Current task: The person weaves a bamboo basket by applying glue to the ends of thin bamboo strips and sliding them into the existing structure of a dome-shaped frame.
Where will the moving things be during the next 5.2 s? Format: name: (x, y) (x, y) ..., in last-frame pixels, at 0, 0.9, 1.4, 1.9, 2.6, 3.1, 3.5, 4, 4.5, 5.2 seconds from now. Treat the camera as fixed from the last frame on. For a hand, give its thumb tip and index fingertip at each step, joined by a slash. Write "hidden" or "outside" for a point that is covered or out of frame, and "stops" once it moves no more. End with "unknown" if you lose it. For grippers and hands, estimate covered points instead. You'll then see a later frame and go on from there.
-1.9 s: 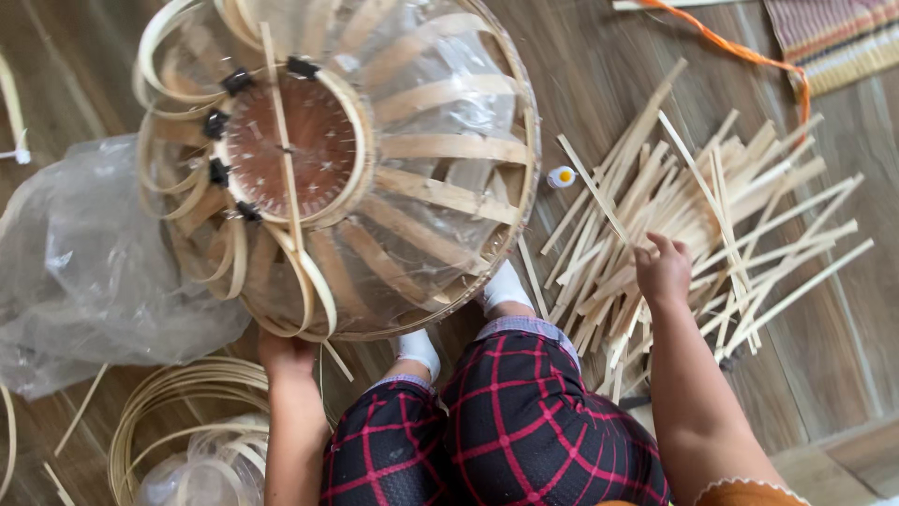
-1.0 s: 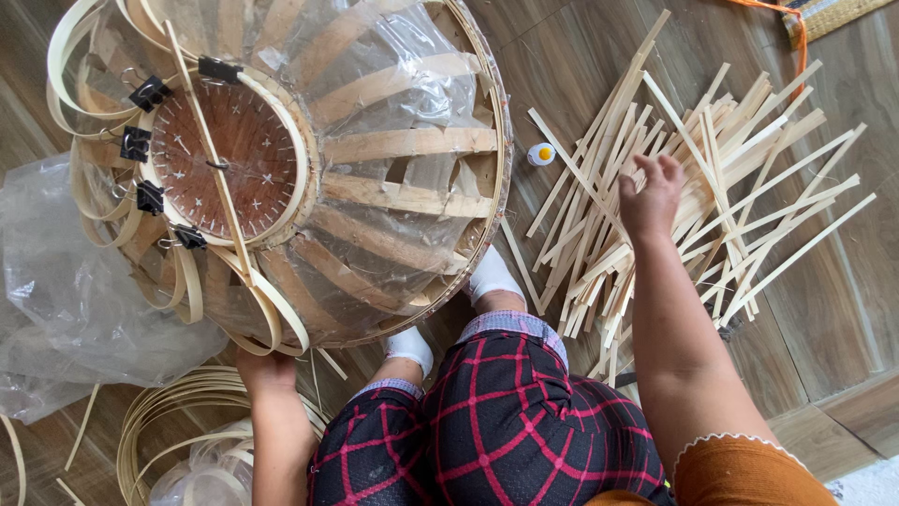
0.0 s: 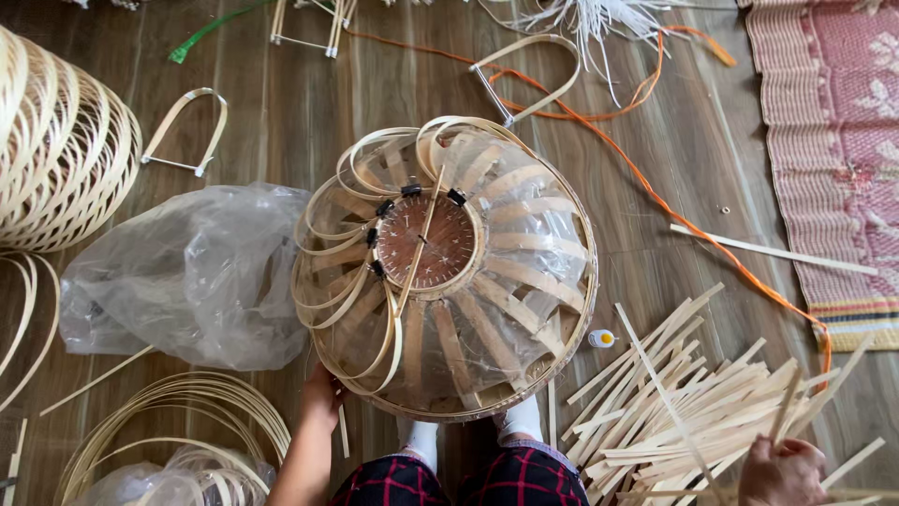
dome-shaped bamboo basket frame: (444, 267) (372, 302) (372, 302) (372, 302) (372, 302) (372, 302) (372, 302) (372, 302) (372, 302) (432, 263)
small bunch of thin bamboo strips: (796, 412) (638, 316) (452, 325) (458, 326) (452, 343) (503, 409) (516, 372) (476, 359) (459, 358) (570, 208)
left hand: (326, 357)/(341, 351) (381, 376)/(380, 335) (422, 321)/(438, 312) (429, 330)/(438, 313) (438, 333)/(446, 323) (413, 309)/(430, 299) (427, 319)/(433, 288) (423, 320)/(436, 306) (425, 348)/(431, 322) (373, 339)/(347, 305)
right hand: (761, 436)/(787, 448) (651, 381)/(663, 362) (505, 375)/(515, 341) (504, 380)/(506, 379) (498, 394)/(498, 379) (741, 417)/(743, 417) (588, 396)/(581, 383) (513, 410)/(516, 386) (491, 383)/(485, 368) (573, 219)/(576, 225)

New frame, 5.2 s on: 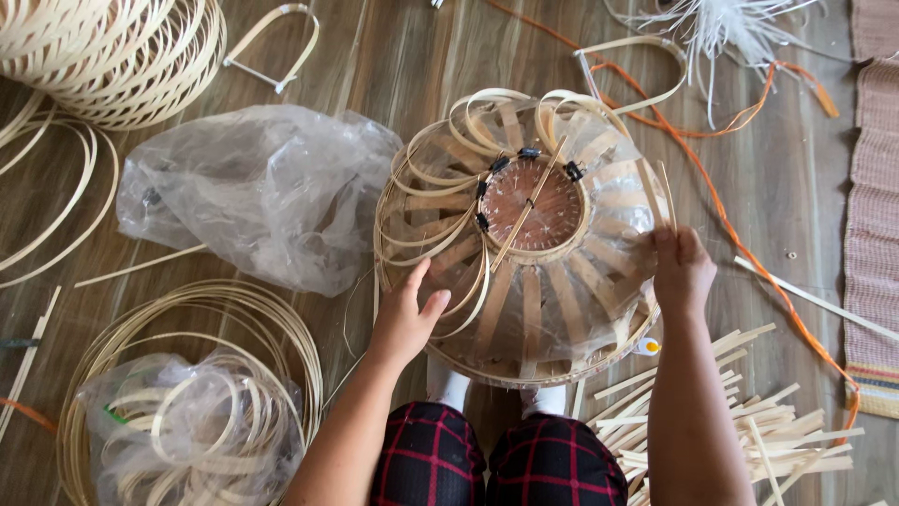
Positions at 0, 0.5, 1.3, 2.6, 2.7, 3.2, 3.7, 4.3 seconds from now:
small bunch of thin bamboo strips: (660, 218) (665, 249) (608, 363) (555, 332) (556, 332) (547, 345) (557, 344) (548, 321)
left hand: (447, 294)/(427, 257) (460, 286)/(421, 232) (497, 291)/(483, 253) (521, 307)/(530, 274) stops
right hand: (662, 229)/(660, 236) (670, 264)/(666, 276) (595, 364)/(589, 342) (566, 366)/(566, 335) (573, 372)/(573, 348) (573, 369)/(569, 347) (579, 362)/(576, 346) (556, 299)/(546, 278)

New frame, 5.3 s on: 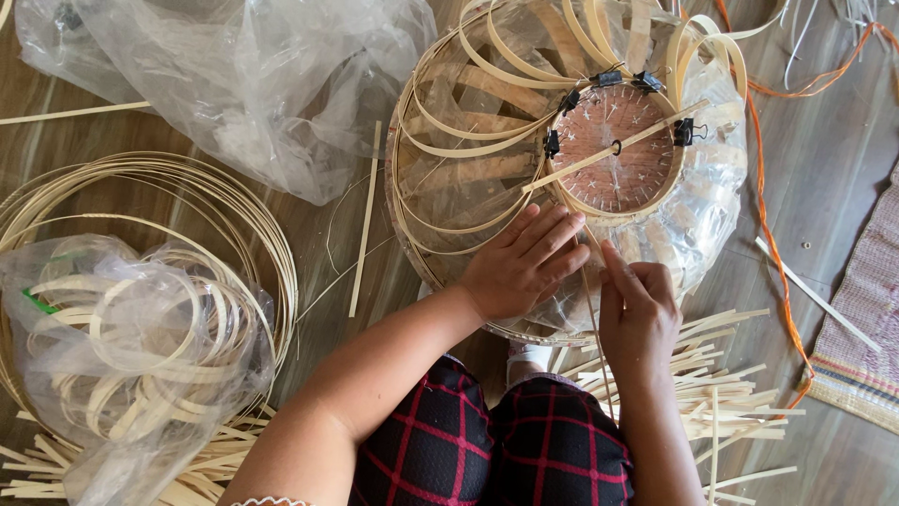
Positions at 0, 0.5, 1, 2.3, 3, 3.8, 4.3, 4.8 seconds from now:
small glue bottle with yellow nozzle: (667, 324) (667, 324) (667, 324) (646, 321) outside (672, 258) (660, 273) (665, 275)
small bunch of thin bamboo strips: (594, 309) (597, 297) (610, 296) (623, 337) (626, 322) (612, 311) (606, 321) (608, 320)
right hand: (610, 275)/(607, 247) (618, 275)/(612, 245) (630, 284)/(629, 252) (638, 320)/(662, 308) (880, 389)/outside (665, 271)/(693, 245) (644, 285)/(683, 258) (650, 285)/(687, 262)

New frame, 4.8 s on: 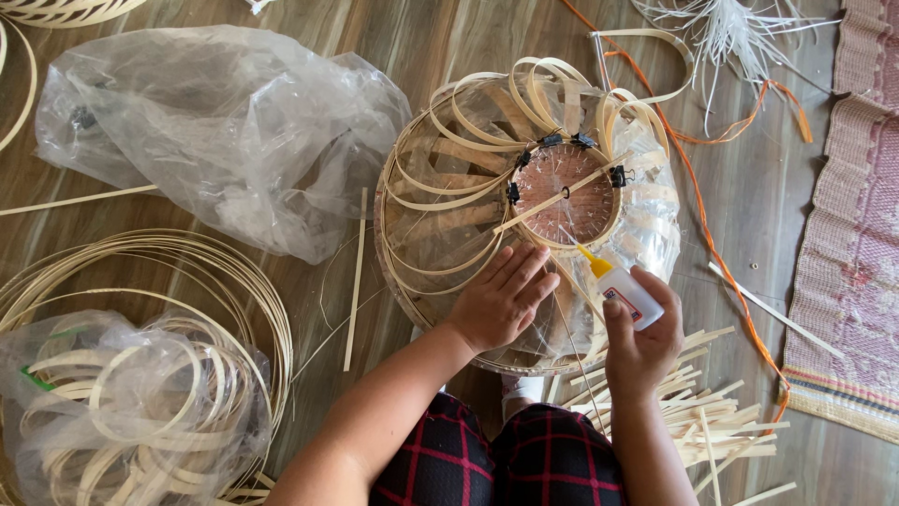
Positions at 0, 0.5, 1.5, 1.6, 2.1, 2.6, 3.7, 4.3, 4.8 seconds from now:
small glue bottle with yellow nozzle: (625, 292) (623, 290) (571, 268) (568, 268) (563, 267) (569, 274) (565, 274) (562, 274) (755, 306)
small bunch of thin bamboo strips: (582, 337) (580, 335) (576, 342) (575, 342) (575, 343) (572, 344) (573, 344) (576, 350) (602, 349)
right hand: (611, 299)/(639, 276) (610, 298)/(640, 273) (555, 273)/(588, 252) (552, 272)/(585, 250) (549, 271)/(583, 250) (561, 273)/(592, 260) (559, 276)/(591, 262) (551, 275)/(585, 256) (747, 328)/(755, 309)

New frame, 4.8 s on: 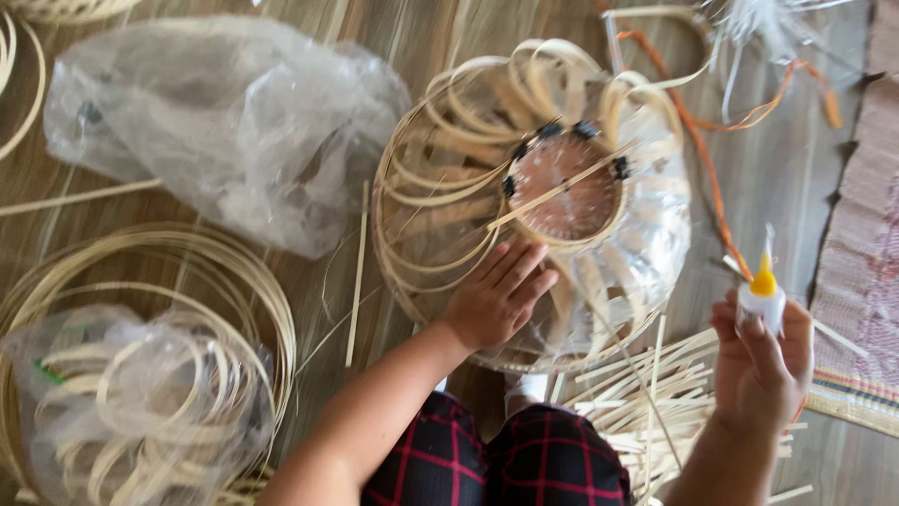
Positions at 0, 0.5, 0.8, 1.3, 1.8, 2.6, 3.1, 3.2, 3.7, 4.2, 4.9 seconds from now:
small glue bottle with yellow nozzle: (761, 302) (678, 378) (654, 365) (625, 349) (636, 358) stops
small bunch of thin bamboo strips: (604, 344) (605, 354) (609, 362) (612, 370) (615, 372) (586, 335) (583, 348) (593, 334) (586, 319) (579, 319) (572, 326)
black binder clip: (620, 167) (620, 167) (620, 167) (620, 167) (620, 167) (620, 167) (620, 167) (620, 167) (630, 169) (630, 166) (522, 215)
left hand: (535, 301)/(555, 269) (539, 304)/(562, 276) (540, 306)/(565, 281) (541, 306)/(567, 279) (542, 308)/(569, 281) (537, 303)/(556, 275) (538, 302)/(560, 272) (537, 301)/(559, 272) (538, 300)/(561, 271) (537, 302)/(559, 269) (543, 296)/(557, 264)
right hand: (758, 326)/(766, 307) (658, 370)/(673, 373) (635, 361)/(655, 354) (609, 347)/(625, 337) (676, 389)/(689, 379) (582, 295)/(578, 279) (587, 278)/(589, 266) (607, 249)/(617, 237) (619, 175)/(644, 177) (638, 162)/(649, 178) (519, 217)/(536, 214)

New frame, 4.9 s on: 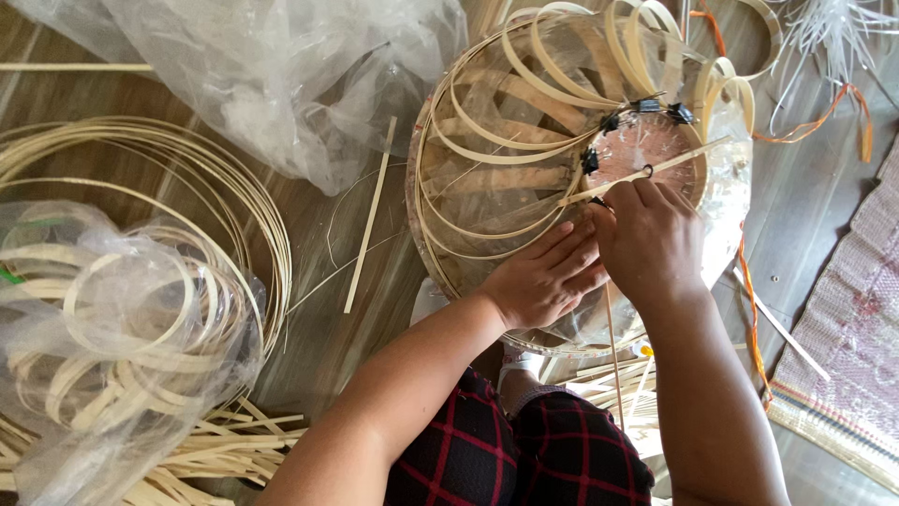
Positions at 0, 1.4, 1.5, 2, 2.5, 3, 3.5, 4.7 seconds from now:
dome-shaped bamboo basket frame: (587, 180) (587, 180) (587, 180) (587, 180) (587, 180) (587, 180) (611, 183) (581, 210)
small bunch of thin bamboo strips: (612, 330) (641, 307) (625, 330) (636, 363) (683, 297) (674, 290) (675, 290) (640, 264)
black binder clip: (600, 204) (618, 207) stops
left hand: (586, 292)/(611, 262) (606, 296)/(624, 279) (603, 294)/(623, 275) (601, 296)/(635, 276) (478, 264)/(491, 244) (448, 261)/(432, 245) (455, 260)/(438, 236) (446, 284)/(447, 267)
right hand: (590, 205)/(612, 206) (669, 284)/(711, 267) (680, 281)/(713, 263) (621, 487)/(610, 471) (579, 389)/(591, 378) (493, 309)/(477, 280) (482, 301)/(466, 279) (597, 475)/(597, 474)

